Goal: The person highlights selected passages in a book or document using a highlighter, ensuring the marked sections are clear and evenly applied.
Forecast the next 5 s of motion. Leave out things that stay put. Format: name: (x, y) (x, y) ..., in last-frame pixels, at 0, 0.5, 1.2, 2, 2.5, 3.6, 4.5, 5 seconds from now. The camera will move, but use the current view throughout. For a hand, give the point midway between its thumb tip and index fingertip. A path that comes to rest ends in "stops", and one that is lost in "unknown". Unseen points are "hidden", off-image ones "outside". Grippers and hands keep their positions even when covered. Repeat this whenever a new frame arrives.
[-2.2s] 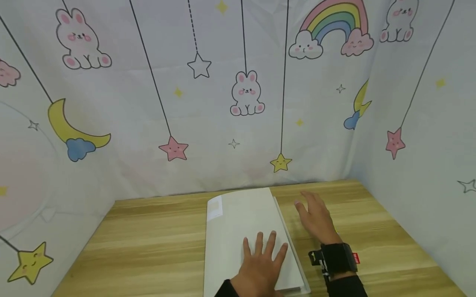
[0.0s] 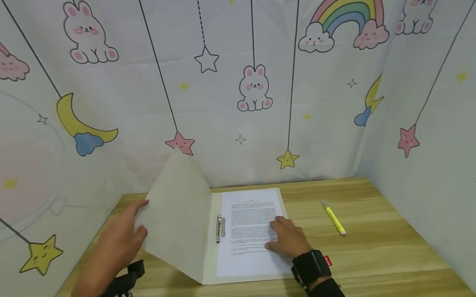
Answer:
yellow highlighter: (335, 219) (335, 219) (335, 219) (335, 219) (335, 219) (332, 215) (308, 198) (275, 215)
clear highlighter cap: (324, 204) (324, 204) (324, 204) (324, 204) (324, 204) (323, 202) (289, 187) (252, 215)
left hand: (145, 212) (150, 234) (219, 228) (231, 228) (231, 227) (239, 216) (241, 204) (257, 214)
right hand: (263, 233) (266, 232) (273, 232) (275, 232) (277, 228) (332, 219) (310, 204) (281, 217)

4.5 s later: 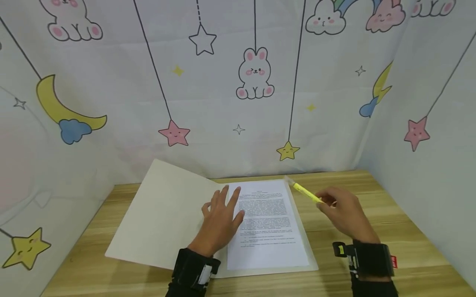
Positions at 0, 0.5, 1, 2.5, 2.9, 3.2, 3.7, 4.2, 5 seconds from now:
yellow highlighter: (309, 195) (275, 213) (288, 203) (295, 200) (414, 192) (390, 187) (363, 184) (346, 186) (336, 187)
clear highlighter cap: (289, 181) (250, 212) (259, 212) (264, 214) (225, 193) (238, 215) (260, 252) (282, 289) hidden
left hand: (238, 199) (255, 210) (266, 213) (268, 220) (230, 200) (261, 228) (270, 274) (276, 285) (274, 285)
right hand: (311, 201) (281, 214) unknown

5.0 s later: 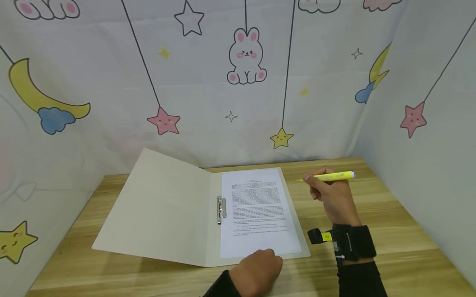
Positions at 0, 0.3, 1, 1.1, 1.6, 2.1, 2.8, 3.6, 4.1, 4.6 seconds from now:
yellow highlighter: (329, 177) (328, 177) (319, 179) (316, 180) (293, 176) (264, 174) (258, 177) stops
left hand: (265, 273) (264, 274) (233, 214) (235, 215) (238, 220) (243, 222) stops
right hand: (300, 177) (299, 177) (296, 177) (294, 177) (270, 176) (247, 176) (243, 180) stops

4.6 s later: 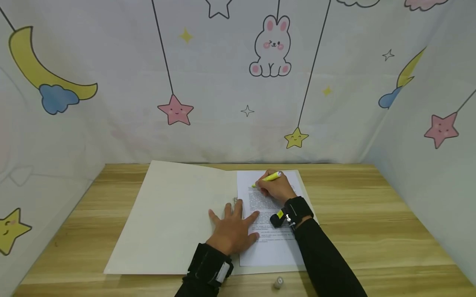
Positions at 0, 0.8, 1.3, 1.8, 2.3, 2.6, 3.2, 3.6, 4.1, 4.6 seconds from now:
yellow highlighter: (269, 178) (270, 179) (272, 178) (273, 178) (275, 178) (275, 177) (277, 177) stops
right hand: (254, 182) (255, 183) (257, 182) (258, 183) (259, 182) (260, 182) (262, 181) stops

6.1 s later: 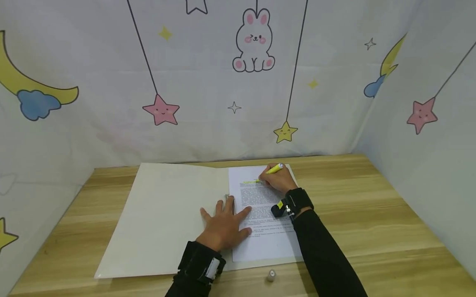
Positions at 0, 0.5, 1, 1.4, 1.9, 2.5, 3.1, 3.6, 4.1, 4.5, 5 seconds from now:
yellow highlighter: (272, 171) (273, 171) (275, 170) (275, 170) (276, 171) (278, 170) (278, 172) (279, 172) (281, 172) stops
right hand: (257, 177) (258, 177) (259, 176) (260, 176) (262, 177) (263, 177) (263, 177) (264, 178) (266, 178) stops

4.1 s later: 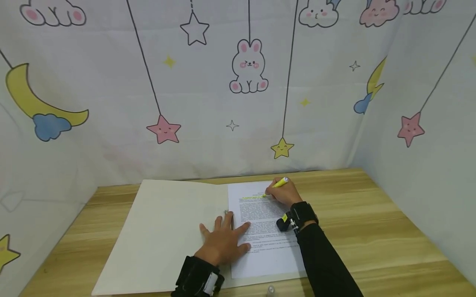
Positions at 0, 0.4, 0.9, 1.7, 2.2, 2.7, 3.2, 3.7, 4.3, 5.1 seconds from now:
yellow highlighter: (278, 185) (279, 184) (281, 184) (283, 185) (284, 184) (285, 184) (287, 184) (289, 183) stops
right hand: (264, 191) (265, 190) (267, 190) (269, 190) (270, 190) (272, 190) (273, 190) stops

